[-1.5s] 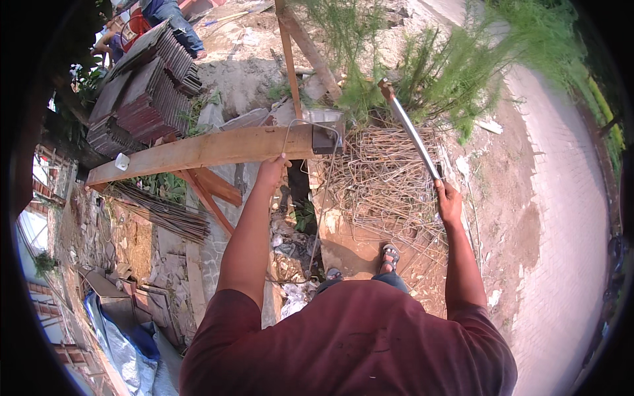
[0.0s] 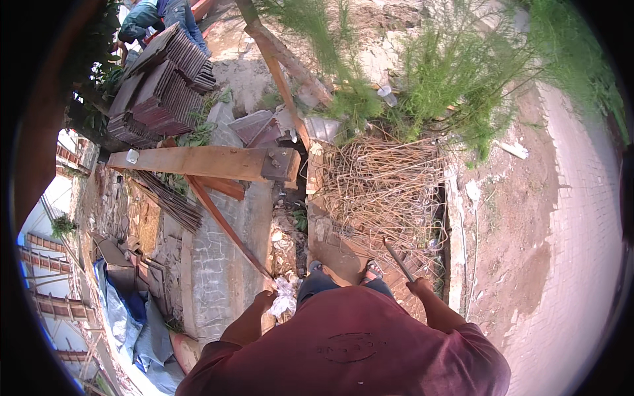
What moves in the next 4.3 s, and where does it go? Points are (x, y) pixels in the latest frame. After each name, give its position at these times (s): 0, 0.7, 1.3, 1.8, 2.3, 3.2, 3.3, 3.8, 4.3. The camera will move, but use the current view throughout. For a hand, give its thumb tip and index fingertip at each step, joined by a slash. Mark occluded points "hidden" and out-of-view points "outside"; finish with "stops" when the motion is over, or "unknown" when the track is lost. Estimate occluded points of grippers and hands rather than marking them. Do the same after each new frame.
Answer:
steel pipe rebar bending tool: (400, 263) (214, 154) (216, 149) (215, 151) (214, 151) (213, 150) (209, 155) (204, 175) (171, 214)
thin steel rebar rod: hidden hidden hidden (182, 192) (194, 194) (141, 203) (144, 210) (158, 236) (158, 208)
left hand: (277, 294)/(272, 296) (276, 289)/(279, 292) (249, 249)/(252, 252) (216, 207)/(219, 211) (246, 220)/(248, 222) (168, 217)/(172, 214) (182, 226)/(184, 224) (217, 267)/(222, 264) (233, 253)/(238, 251)
right hand: (404, 284)/(415, 286) (240, 158)/(244, 150) (219, 156)/(221, 141) (217, 162)/(217, 145) (215, 161)/(218, 145) (216, 154)/(218, 145) (214, 160)/(216, 151) (203, 188)/(207, 184) (169, 223)/(172, 221)

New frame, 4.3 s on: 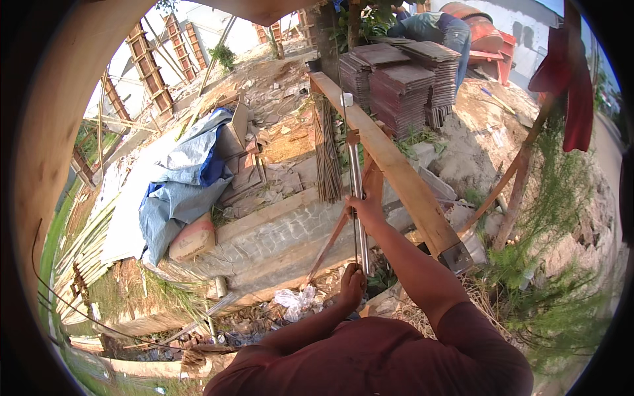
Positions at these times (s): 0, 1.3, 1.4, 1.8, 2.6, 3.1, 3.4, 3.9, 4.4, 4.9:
steel pipe rebar bending tool: (358, 193) (496, 330) (495, 340) (497, 361) (495, 364) (507, 341) (499, 312) (499, 280) stops
thin steel rebar rod: (350, 173) (436, 230) (434, 227) (433, 234) (433, 234) (432, 234) (431, 237) (432, 234) stops
left hand: (360, 270)/(363, 273) (426, 201)/(416, 189) stops
right hand: (348, 196)/(351, 196) (488, 343)/(489, 345) (487, 353)/(489, 355) (488, 372)/(490, 372) (484, 376)/(485, 378) (503, 358)/(508, 355) (501, 320)/(508, 318) (502, 282)/(505, 276) stops

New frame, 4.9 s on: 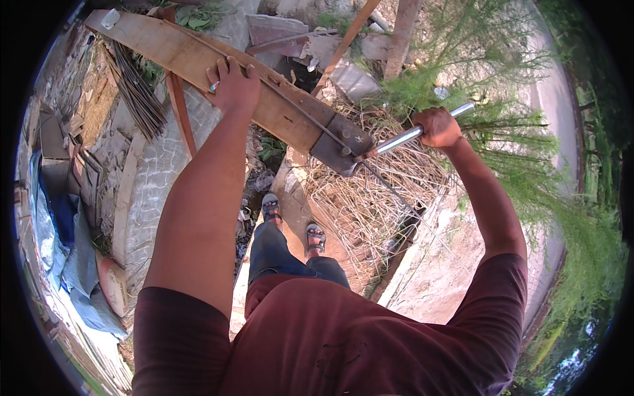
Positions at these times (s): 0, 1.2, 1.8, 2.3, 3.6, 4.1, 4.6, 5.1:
steel pipe rebar bending tool: (413, 133) (419, 132) (404, 129) (416, 148) (379, 202) (362, 227) (379, 199) (470, 12)
thin steel rebar rod: (292, 103) (306, 103) (291, 107) (303, 123) (302, 111) (310, 109) (344, 138) (79, 101)
left hand: (250, 68)/(228, 58) (390, 178)/(393, 187) (362, 171)/(361, 181) (365, 290)/(361, 288) (214, 315)/(211, 318) (200, 289)/(193, 287) (240, 257)/(232, 258) (171, 296)/(185, 305)
right hand: (424, 134)/(424, 128) (426, 133)/(426, 129) (428, 132)/(435, 126) (446, 165)/(449, 161) (402, 244)/(409, 240) (370, 264)/(369, 273) (385, 245)/(390, 245) (437, 141)/(443, 116)

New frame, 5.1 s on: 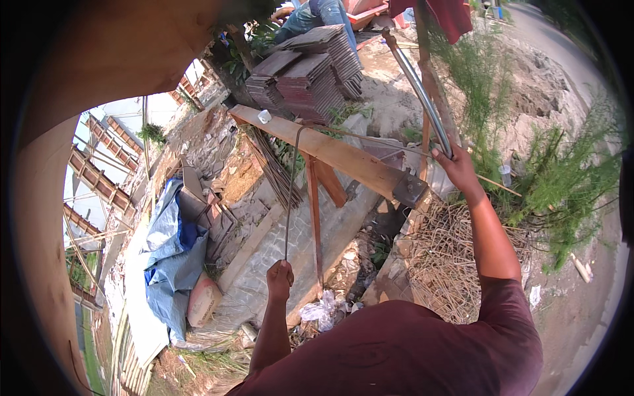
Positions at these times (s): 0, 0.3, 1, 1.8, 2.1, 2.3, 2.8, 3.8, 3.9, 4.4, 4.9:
steel pipe rebar bending tool: (421, 93) (420, 136) (459, 192) (464, 194) (462, 195) (476, 217) (479, 208) (473, 187) (473, 189) (471, 206) (436, 230)
thin steel rebar rod: (301, 128) (335, 162) (394, 178) (388, 170) (392, 173) (391, 174) (390, 172) (388, 168) (388, 168) (390, 172) (389, 165)
left hand: (284, 260)/(288, 273) (311, 274)/(316, 285) (321, 242)/(319, 251) (361, 201)/(361, 213) (378, 193)/(374, 205) (376, 195)/(374, 206) (374, 194)/(372, 205) (394, 222)/(388, 218) (421, 253)/(417, 251) (420, 302)/(413, 308) (342, 256)/(338, 257)
right hand: (436, 153)/(442, 145) (439, 184)/(448, 188) (458, 234)/(466, 237) (457, 233)/(465, 239) (462, 232)/(471, 238) (499, 226)/(506, 226) (504, 185)/(504, 182) (497, 181)/(498, 179) (497, 183)/(498, 180) (498, 217)/(500, 213) (451, 260)/(462, 264)

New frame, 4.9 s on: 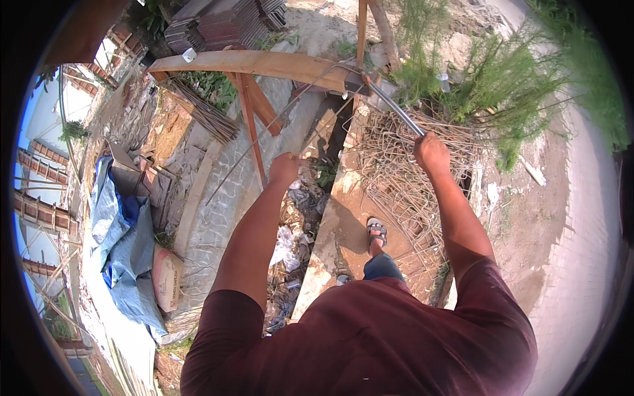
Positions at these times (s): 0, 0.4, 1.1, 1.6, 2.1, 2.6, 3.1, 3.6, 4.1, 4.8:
steel pipe rebar bending tool: (398, 111) (399, 117) (393, 123) (405, 123) (414, 101) (420, 100) (420, 100) (423, 101) (401, 41) (406, 20)
thin steel rebar rod: (337, 63) (336, 68) (336, 67) (332, 64) (337, 66) (342, 71) (339, 71) (338, 63) (400, 29) (378, 30)
left hand: (304, 157)/(299, 162) (298, 169)/(292, 176) (294, 161)/(290, 168) (308, 156)/(310, 168) (301, 155)/(302, 164) (268, 143)/(276, 147) (266, 143)/(276, 141) (277, 138)/(286, 133) (284, 128)/(292, 122) (357, 99)/(356, 99)
right hand: (421, 137)/(431, 142) (423, 144)/(432, 146) (413, 154)/(418, 168) (424, 148)/(429, 166) (447, 111)/(465, 124) (448, 102)/(464, 111) (448, 106)/(459, 110) (437, 141)/(442, 142) (380, 83)/(378, 82) (390, 64)/(395, 68)

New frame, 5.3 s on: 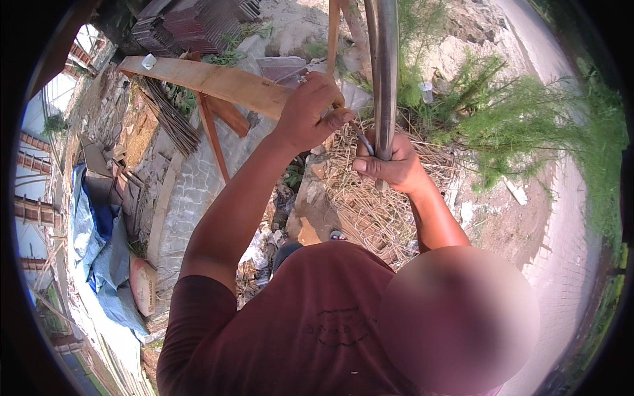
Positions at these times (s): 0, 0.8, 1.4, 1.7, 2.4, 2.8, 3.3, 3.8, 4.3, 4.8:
steel pipe rebar bending tool: (386, 64) (367, 173) (371, 93) (363, 99) (356, 90) (361, 95) (407, 146) (397, 124) (393, 124) (388, 127)
thin steel rebar rod: (342, 111) (184, 32) (219, 67) (219, 67) (216, 67) (221, 63) (222, 74) (213, 88) (216, 87) (214, 76)
left hand: (354, 117)/(339, 103) (167, 43)/(174, 63) (205, 87)/(200, 91) (207, 93)/(202, 96) (209, 87)/(202, 94) (211, 83)/(204, 89) (207, 85)/(198, 92) (195, 94)/(198, 87) (203, 85)/(197, 88) (202, 85)/(192, 95)
right hand: (358, 164)/(367, 163) (363, 218)/(358, 211) (371, 143)/(377, 146) (362, 145)/(368, 147) (352, 134)/(361, 137) (356, 138)/(366, 143) (439, 152)/(447, 154) (424, 93)/(428, 90) (416, 92)/(414, 88) (420, 101)/(421, 100)

